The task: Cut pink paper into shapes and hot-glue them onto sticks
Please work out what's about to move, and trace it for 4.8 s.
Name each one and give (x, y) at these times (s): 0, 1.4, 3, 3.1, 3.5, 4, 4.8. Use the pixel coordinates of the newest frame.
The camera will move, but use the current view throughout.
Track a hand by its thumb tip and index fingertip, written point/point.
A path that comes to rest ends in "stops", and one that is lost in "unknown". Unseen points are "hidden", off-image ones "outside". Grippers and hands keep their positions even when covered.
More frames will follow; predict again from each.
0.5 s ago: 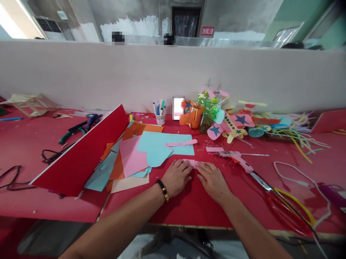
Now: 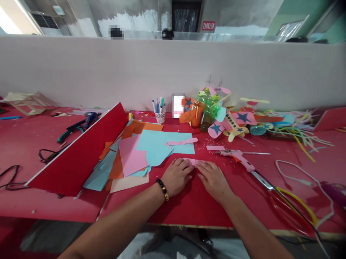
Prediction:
pink hot glue gun: (237, 155) (237, 155) (240, 152) (248, 148) (229, 153) (214, 152) (216, 163)
right hand: (201, 174)/(196, 165) (200, 174)/(195, 165) (242, 161)/(242, 158) (243, 159)/(246, 154) (225, 160)/(219, 159) (210, 159)/(207, 157) (214, 170)/(215, 170)

